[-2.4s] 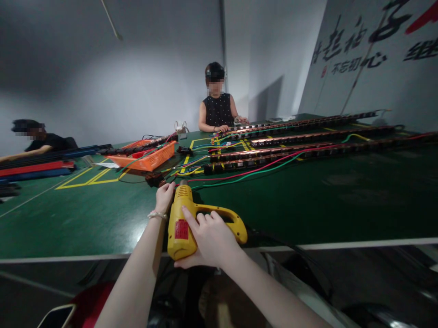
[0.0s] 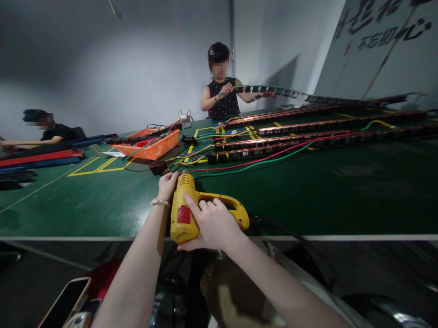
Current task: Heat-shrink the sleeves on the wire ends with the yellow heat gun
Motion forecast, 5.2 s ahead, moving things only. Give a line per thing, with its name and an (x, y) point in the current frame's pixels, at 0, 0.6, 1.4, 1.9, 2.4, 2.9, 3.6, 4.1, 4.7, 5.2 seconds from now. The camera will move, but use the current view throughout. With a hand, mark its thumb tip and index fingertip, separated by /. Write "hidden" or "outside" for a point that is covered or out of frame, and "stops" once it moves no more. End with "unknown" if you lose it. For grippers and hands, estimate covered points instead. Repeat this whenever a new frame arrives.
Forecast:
yellow heat gun: (188, 210) (225, 200) (214, 201) (184, 210) (201, 208) (232, 199) (204, 204) (185, 210) (200, 206) (231, 199)
right hand: (176, 252)/(187, 194) (219, 228)/(224, 183) (206, 230)/(217, 183) (173, 248)/(185, 191) (195, 244)/(201, 190) (228, 231)/(233, 183) (195, 239)/(206, 188) (174, 250)/(186, 194) (195, 240)/(202, 190) (227, 231)/(233, 184)

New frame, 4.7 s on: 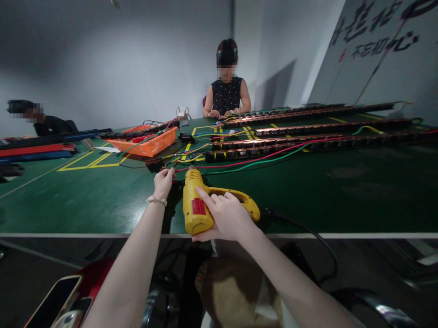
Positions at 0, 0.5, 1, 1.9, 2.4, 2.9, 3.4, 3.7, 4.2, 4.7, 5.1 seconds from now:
yellow heat gun: (198, 203) (228, 196) (219, 197) (182, 209) (214, 199) (229, 194) (193, 204) (193, 207) (194, 208) (194, 208) (200, 209)
bunch of colored wires: (184, 170) (188, 167) (188, 168) (191, 169) (188, 169) (189, 169) (201, 171) (200, 172) (198, 169) (197, 170) (197, 173)
left hand: (173, 169)/(175, 177) (172, 167)/(174, 176) (172, 167)/(175, 176) (175, 169)/(174, 178) (173, 168)/(175, 176) (173, 167)/(176, 176) (175, 171)/(176, 179) (179, 170)/(178, 173) (182, 166)/(184, 165) (186, 173)/(184, 174) (183, 176)/(183, 176)
right hand: (192, 237)/(199, 187) (223, 228)/(230, 182) (210, 227)/(221, 183) (171, 250)/(184, 193) (208, 230)/(216, 184) (223, 220)/(232, 180) (184, 244)/(196, 190) (182, 251)/(193, 191) unknown

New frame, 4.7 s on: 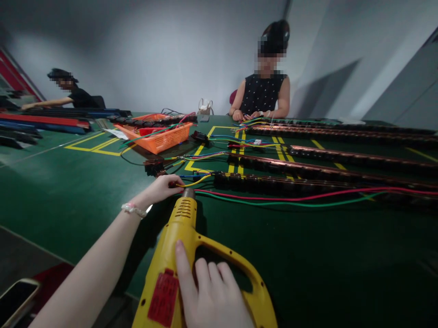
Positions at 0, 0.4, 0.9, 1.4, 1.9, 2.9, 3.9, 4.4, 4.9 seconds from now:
yellow heat gun: (175, 266) (179, 283) (171, 274) (158, 266) (199, 255) (158, 268) (189, 264) (206, 250) (168, 267)
bunch of colored wires: (200, 188) (199, 193) (194, 186) (187, 186) (181, 186) (189, 186) (182, 187) (184, 190) (179, 186)
left hand: (185, 190)/(184, 189) (179, 195)/(180, 192) (168, 186)/(167, 196) unknown
right hand: (176, 290)/(178, 242) outside/(185, 249) outside/(180, 240) outside/(164, 234) (189, 319)/(203, 224) outside/(168, 238) outside/(193, 232) (189, 302)/(214, 225) outside/(179, 238)

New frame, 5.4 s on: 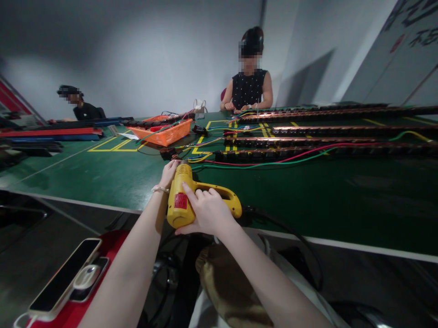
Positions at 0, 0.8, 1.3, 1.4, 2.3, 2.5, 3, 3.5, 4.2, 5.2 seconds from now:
yellow heat gun: (182, 198) (207, 191) (214, 181) (214, 181) (184, 197) (182, 197) (192, 195) (208, 185) (209, 180) (188, 197)
right hand: (173, 234)/(185, 183) (204, 224)/(206, 178) (208, 211)/(215, 169) (209, 211)/(215, 169) (174, 235)/(186, 184) (172, 234)/(184, 183) (188, 231)/(193, 181) (203, 215)/(208, 172) (205, 211)/(212, 170) (184, 235)/(188, 183)

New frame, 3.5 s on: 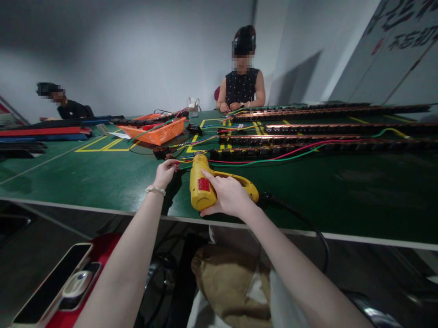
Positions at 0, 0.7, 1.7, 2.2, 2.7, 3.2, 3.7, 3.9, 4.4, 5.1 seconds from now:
yellow heat gun: (203, 183) (204, 178) (183, 196) (201, 188) (210, 179) (204, 185) (182, 194) (181, 194) (200, 189) (206, 180)
right hand: (199, 214)/(203, 171) (200, 209)/(206, 168) (180, 235)/(183, 182) (201, 221)/(201, 174) (207, 210)/(211, 167) (199, 218)/(205, 173) (177, 230)/(184, 181) (177, 230)/(183, 180) (200, 222)/(198, 175) (204, 207)/(208, 167)

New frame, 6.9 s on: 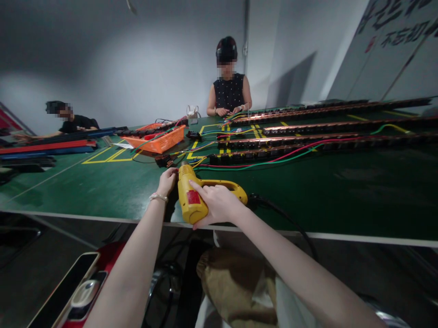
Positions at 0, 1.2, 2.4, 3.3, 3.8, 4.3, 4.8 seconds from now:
yellow heat gun: (192, 195) (209, 186) (216, 183) (186, 199) (202, 194) (214, 185) (214, 185)
left hand: (176, 175)/(180, 172) (176, 172)/(180, 169) (178, 173)/(181, 171) (177, 165)/(180, 166) (181, 167)/(181, 168) stops
right hand: (193, 228)/(191, 181) (213, 215)/(208, 171) (224, 176)/(219, 172) (198, 192)/(192, 190) (213, 189)/(207, 186) (223, 181)/(218, 178) (223, 182)/(216, 180)

